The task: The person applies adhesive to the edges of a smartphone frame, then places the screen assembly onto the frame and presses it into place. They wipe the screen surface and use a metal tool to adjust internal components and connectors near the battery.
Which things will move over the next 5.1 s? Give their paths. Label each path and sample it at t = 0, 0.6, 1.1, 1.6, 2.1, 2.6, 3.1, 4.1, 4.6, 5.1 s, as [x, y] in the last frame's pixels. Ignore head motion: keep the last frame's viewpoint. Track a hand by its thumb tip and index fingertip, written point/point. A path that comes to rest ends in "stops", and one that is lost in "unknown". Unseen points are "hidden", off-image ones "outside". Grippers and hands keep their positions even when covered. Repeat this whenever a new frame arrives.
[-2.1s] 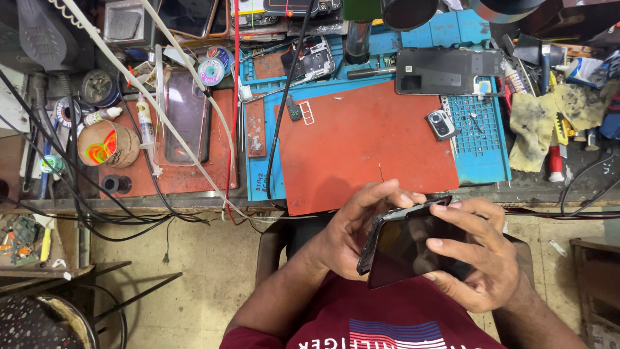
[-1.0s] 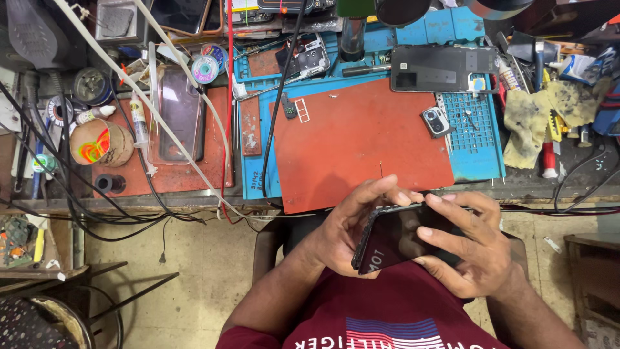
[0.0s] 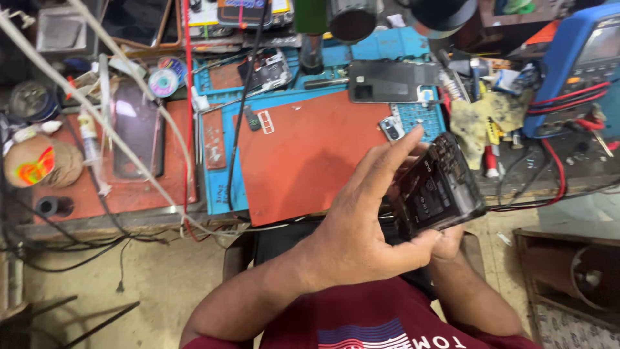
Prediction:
smartphone with exposed battery: [436, 189] [407, 180] [402, 182] [404, 191] [409, 207] [419, 196] [423, 201] [412, 206] [404, 198] [349, 212]
left hand: [434, 245]/[410, 138] [360, 149]/[360, 126] [373, 152]/[368, 127] [411, 171]/[398, 129] [411, 177]/[415, 148] [424, 191]/[395, 128] [409, 187]/[387, 130] [394, 206]/[373, 110] [417, 263]/[371, 153] [345, 262]/[342, 169]
right hand: [427, 232]/[421, 157] [439, 217]/[380, 181] [433, 219]/[380, 183] [413, 240]/[382, 187] [408, 245]/[380, 175] [416, 252]/[394, 179] [409, 252]/[405, 173] [402, 255]/[409, 178] [408, 253]/[397, 177] [367, 267]/[363, 212]

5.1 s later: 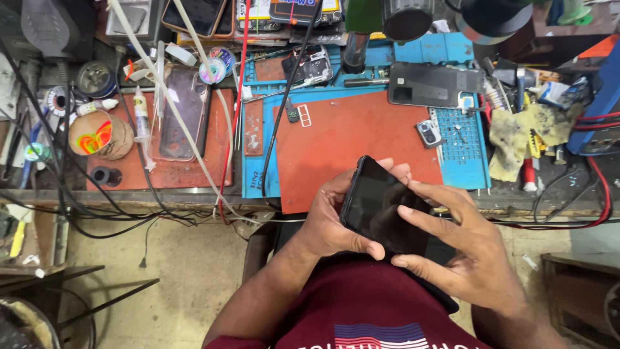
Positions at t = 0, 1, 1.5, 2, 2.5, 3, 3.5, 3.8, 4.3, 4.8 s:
smartphone with exposed battery: [387, 208] [408, 198] [383, 162] [391, 168] [407, 185] [406, 208] [411, 203] [401, 174] [399, 196] [403, 225]
stained yellow cloth: [508, 143] [508, 143] [540, 148] [435, 186] [425, 180] [428, 152] [436, 152] [465, 174] [426, 198] [421, 178]
left hand: [380, 255]/[385, 167] [414, 208]/[405, 166] [383, 168]/[377, 152] [397, 179]/[393, 168] [413, 199]/[415, 171] [409, 220]/[420, 187] [402, 211]/[412, 183] [377, 184]/[378, 159] [384, 202]/[392, 187] [400, 219]/[406, 208]
right hand: [399, 266]/[403, 210] [428, 240]/[496, 197] [544, 162]/[551, 160] [449, 203]/[452, 193] [435, 186]/[441, 175] [443, 161]/[446, 152] [440, 149]/[438, 134] [473, 175]/[479, 167] [429, 200]/[434, 186] [433, 177]/[432, 166]

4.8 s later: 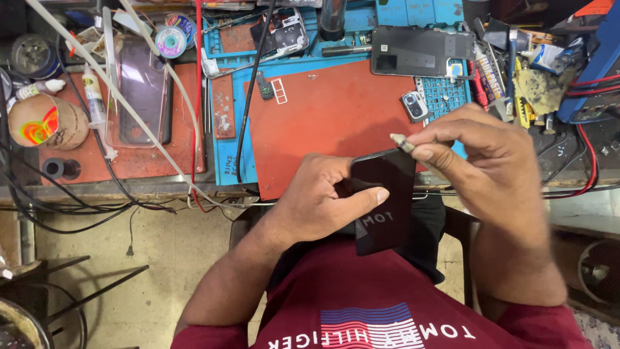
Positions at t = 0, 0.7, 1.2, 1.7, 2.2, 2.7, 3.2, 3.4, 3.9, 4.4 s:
smartphone with exposed battery: [383, 201] [371, 177] [382, 184] [371, 187] [347, 145] [316, 140] [317, 131] [320, 133] [322, 131] [326, 132]
stained yellow cloth: [405, 144] [558, 55] [553, 72] stops
metal tweezers: hidden hidden hidden hidden hidden hidden [440, 113] [445, 122] [496, 158] [443, 197]
left hand: [379, 195]/[386, 181] [361, 179]/[365, 178] [347, 178]/[357, 152] [357, 190]/[363, 161] [274, 167]/[334, 130] [351, 176]/[333, 122] [349, 157]/[334, 113] [352, 159]/[335, 114] [359, 164]/[339, 119] [353, 163]/[331, 109]
right hand: [415, 146]/[414, 134] [549, 82]/[549, 68] [413, 168]/[412, 163] [430, 138]/[432, 114] [396, 171]/[396, 147] [496, 124]/[507, 116] [451, 146]/[463, 120] [460, 158]/[464, 132] [441, 174]/[460, 150] [391, 181]/[409, 179]

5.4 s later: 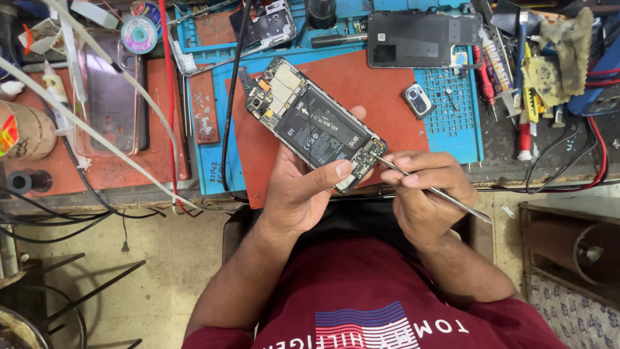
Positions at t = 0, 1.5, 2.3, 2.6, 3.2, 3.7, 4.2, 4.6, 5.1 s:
smartphone with exposed battery: [316, 124] [328, 164] [381, 235] [377, 236] [369, 240] [356, 252] [361, 252] [362, 256] [361, 270]
metal tweezers: [434, 190] [454, 151] [427, 194] [434, 251] [399, 288] [403, 292] [389, 295] [439, 236] [445, 246]
left hand: [346, 166]/[335, 109] [306, 271]/[329, 143] [370, 220]/[386, 202] [347, 210]/[380, 198] [368, 207]/[388, 211] [371, 210]/[390, 231] [371, 230]/[389, 232] [370, 233]/[390, 236] [374, 225]/[391, 241]
right hand: [388, 176]/[410, 180] [397, 174]/[404, 135] [394, 196]/[392, 173] [401, 222]/[401, 211] [399, 260]/[380, 248] [383, 282]/[378, 257] [372, 291]/[377, 256] [412, 220]/[403, 200] [415, 239]/[403, 225]

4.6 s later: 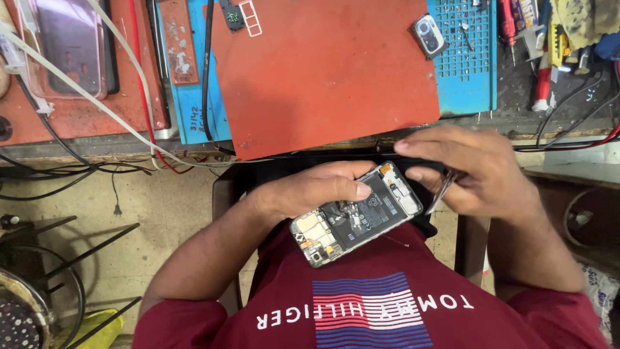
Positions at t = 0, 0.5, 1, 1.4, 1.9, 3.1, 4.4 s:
smartphone with exposed battery: [356, 214] [355, 229] [351, 232] [343, 243] [344, 252] [348, 241] [336, 215]
metal tweezers: [441, 192] [447, 203] [432, 223] [425, 243] [424, 246] [430, 231] [461, 177]
left hand: [364, 189]/[386, 194] [369, 181]/[388, 200] [372, 186]/[383, 210] [374, 207]/[381, 233] [371, 218]/[379, 244] [369, 192]/[382, 217] [364, 169]/[385, 191]
right hand: [412, 175]/[403, 153] [414, 197]/[402, 181] [417, 199]/[401, 190] [410, 208]/[394, 206] [407, 218]/[396, 213] [406, 213]/[399, 203] [420, 157]/[413, 131]

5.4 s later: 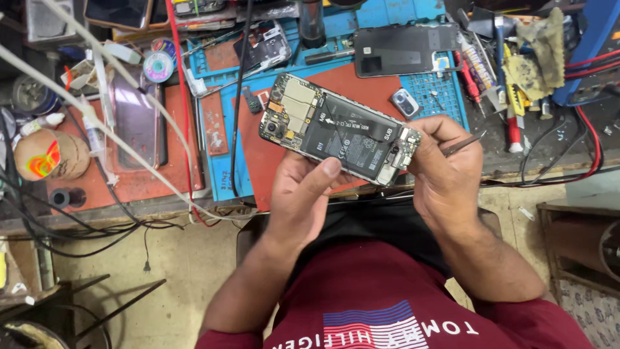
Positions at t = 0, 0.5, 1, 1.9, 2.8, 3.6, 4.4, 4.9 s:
smartphone with exposed battery: [339, 129] [325, 144] [379, 236] [384, 252] [295, 166] [229, 184] [303, 124] [289, 123]
metal tweezers: [460, 145] [457, 147] [433, 196] [426, 217] [364, 111] [431, 127] stops
small black phone component: [252, 101] [252, 101] [252, 101] [252, 101] [252, 101] [257, 88] hidden hidden
left hand: [330, 169]/[338, 146] [258, 181]/[300, 144] [362, 218]/[366, 176] [371, 221]/[376, 213] [284, 229]/[276, 186] [279, 230]/[242, 192] [311, 183]/[308, 141] [299, 176]/[293, 138]
right hand: [416, 133]/[408, 135] [400, 148]/[395, 121] [396, 204]/[391, 176] [394, 220]/[393, 202] [362, 134]/[352, 122] [262, 94]/[258, 64] [327, 131]/[323, 108] [334, 103]/[326, 98]

